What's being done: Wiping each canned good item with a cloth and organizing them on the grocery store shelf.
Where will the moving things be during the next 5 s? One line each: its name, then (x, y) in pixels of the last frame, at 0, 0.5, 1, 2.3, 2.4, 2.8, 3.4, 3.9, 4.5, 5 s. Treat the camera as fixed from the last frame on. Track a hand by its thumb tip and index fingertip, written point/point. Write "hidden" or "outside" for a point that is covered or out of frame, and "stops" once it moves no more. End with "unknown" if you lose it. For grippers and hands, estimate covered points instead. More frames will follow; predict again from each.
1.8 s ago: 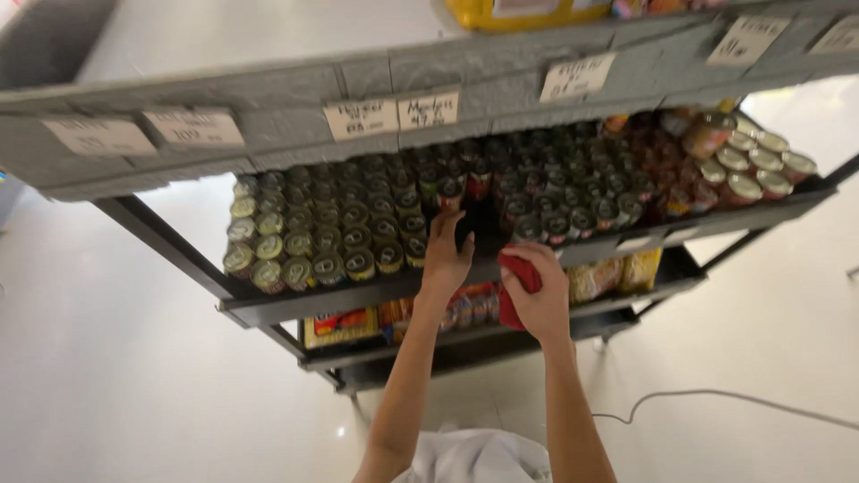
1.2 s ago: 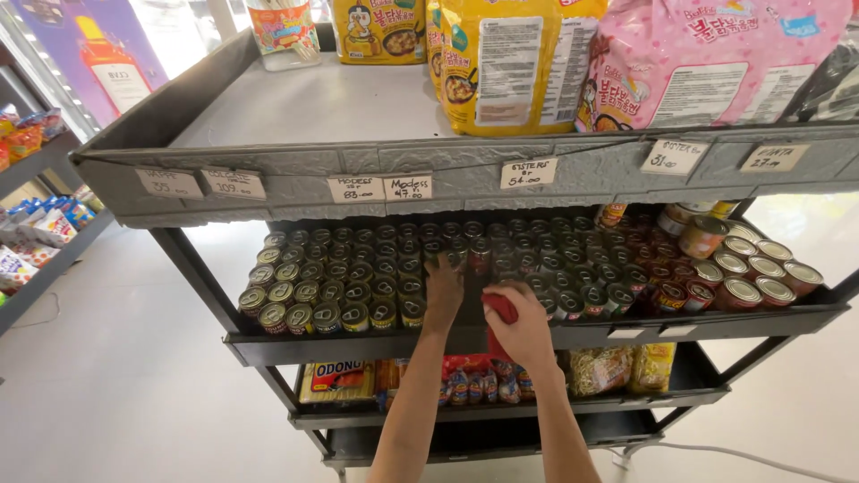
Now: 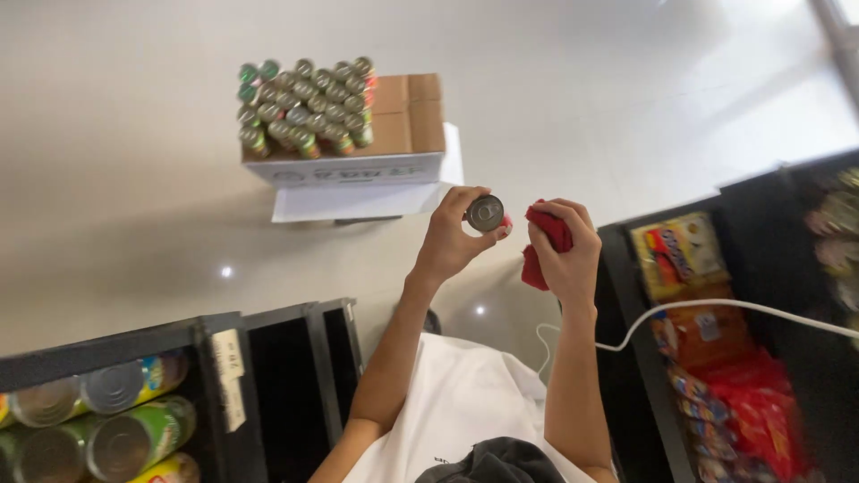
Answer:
red cloth: (544, 241) (424, 145) (399, 76) (588, 309) (612, 373) outside outside outside outside (607, 246)
red-label pull-tab can: (486, 215) (377, 153) (374, 113) (367, 114) stops
red-label pull-tab can: outside outside outside outside outside outside outside outside outside (563, 226)
left hand: (504, 233)/(489, 192) (392, 162)/(373, 138) (383, 128)/(371, 102) (583, 278)/(613, 249) (599, 333)/(634, 308) (703, 474)/(736, 462) outside outside outside (569, 243)/(571, 204)
right hand: (532, 225)/(538, 209) (413, 133)/(411, 122) (392, 72)/(388, 61) (597, 293)/(616, 291) (625, 355)/(644, 356) outside outside outside outside (597, 227)/(607, 210)

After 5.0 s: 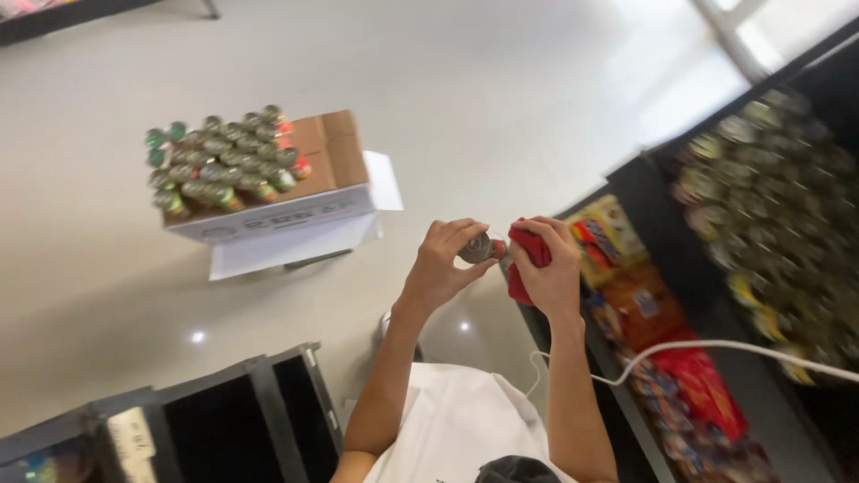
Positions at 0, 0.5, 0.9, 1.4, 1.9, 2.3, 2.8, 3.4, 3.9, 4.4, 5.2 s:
red cloth: (526, 260) (383, 147) (348, 82) (327, 73) (391, 106) (498, 265) outside outside outside (833, 463) (385, 159)
red-label pull-tab can: (481, 248) (322, 150) (287, 114) (293, 135) stops
green and orange pull-tab can: outside outside outside outside outside outside outside outside outside (822, 377) (337, 171)
left hand: (493, 262)/(485, 225) (340, 156)/(325, 137) (304, 120)/(287, 104) (307, 149)/(301, 136) (374, 96)/(377, 75) (485, 223)/(510, 195) (638, 446)/(669, 431) outside outside (840, 394)/(839, 338) (340, 166)/(328, 151)
right hand: (514, 243)/(519, 226) (369, 138)/(369, 126) (338, 75)/(336, 66) (319, 67)/(320, 59) (387, 96)/(395, 85) (504, 248)/(520, 244) outside outside outside (842, 440)/outside (371, 146)/(371, 130)

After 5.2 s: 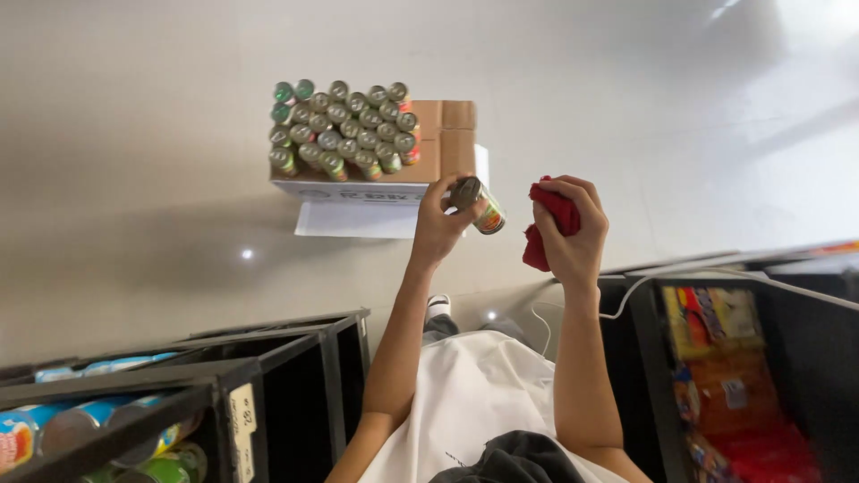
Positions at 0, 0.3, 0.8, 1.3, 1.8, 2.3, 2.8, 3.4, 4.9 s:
red cloth: (549, 223) (495, 151) (455, 122) (472, 142) (504, 231) (561, 416) outside outside outside
green and orange pull-tab can: (476, 204) (413, 178) (404, 166) (399, 160) stops
left hand: (484, 202)/(472, 178) (426, 183)/(408, 162) (411, 177)/(401, 152) (424, 191)/(416, 168) (478, 239)/(470, 204) (517, 383)/(499, 349) (547, 475)/(530, 439) outside outside
right hand: (538, 204)/(543, 187) (484, 140)/(484, 127) (445, 115)/(445, 104) (464, 131)/(468, 120) (498, 218)/(505, 206) (549, 400)/(555, 385) outside outside outside

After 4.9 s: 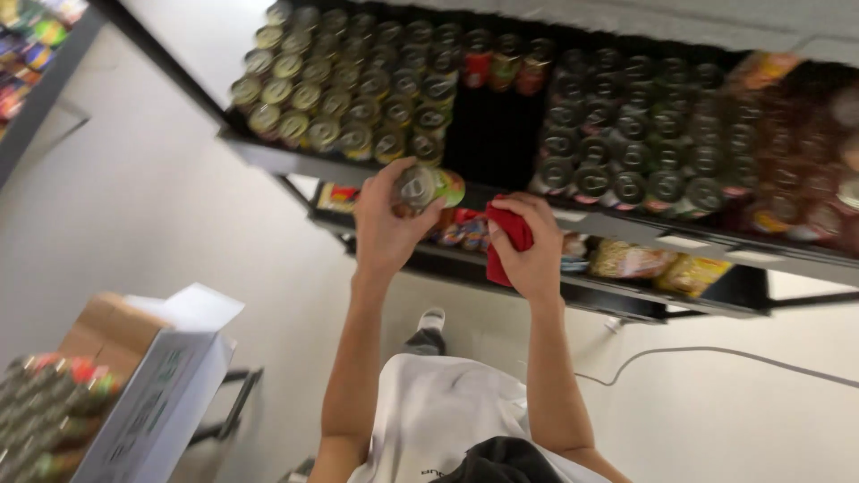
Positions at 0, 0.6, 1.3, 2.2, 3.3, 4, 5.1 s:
red cloth: (506, 239) (238, 318) (75, 377) (50, 346) (331, 320) (491, 308) (526, 157)
green-label pull-tab can: (428, 188) (125, 369) (49, 434) (93, 365) (84, 365) stops
left hand: (441, 204)/(411, 162) (181, 348)/(136, 343) (96, 413)/(56, 427) (118, 365)/(89, 363) (298, 313)/(288, 273) (435, 232)/(439, 205) (512, 88)/(503, 33)
right hand: (494, 224)/(499, 203) (222, 318)/(208, 303) (68, 384)/(52, 380) (48, 352)/(38, 346) (325, 306)/(332, 292) (486, 287)/(500, 270) (517, 136)/(530, 113)

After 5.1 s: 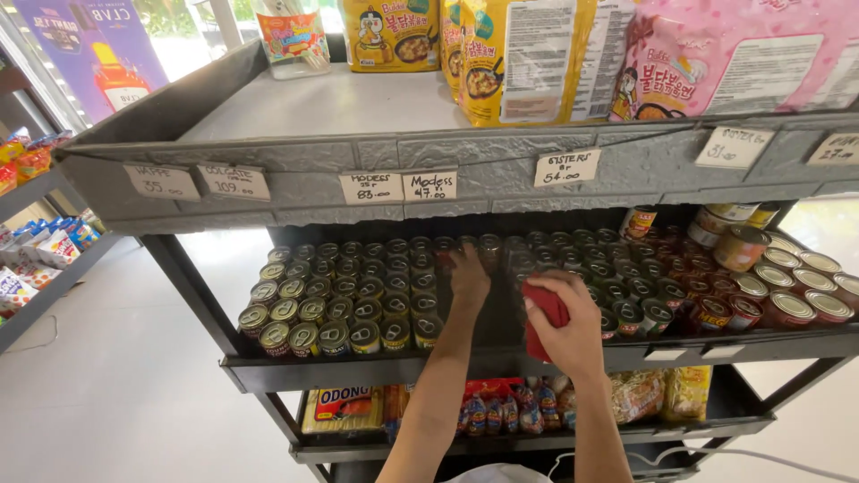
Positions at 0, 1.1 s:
red cloth: (542, 315) outside
green and orange pull-tab can: (466, 251) outside
left hand: (481, 276)/(463, 241) outside
right hand: (529, 301)/(532, 282) outside/(368, 471)

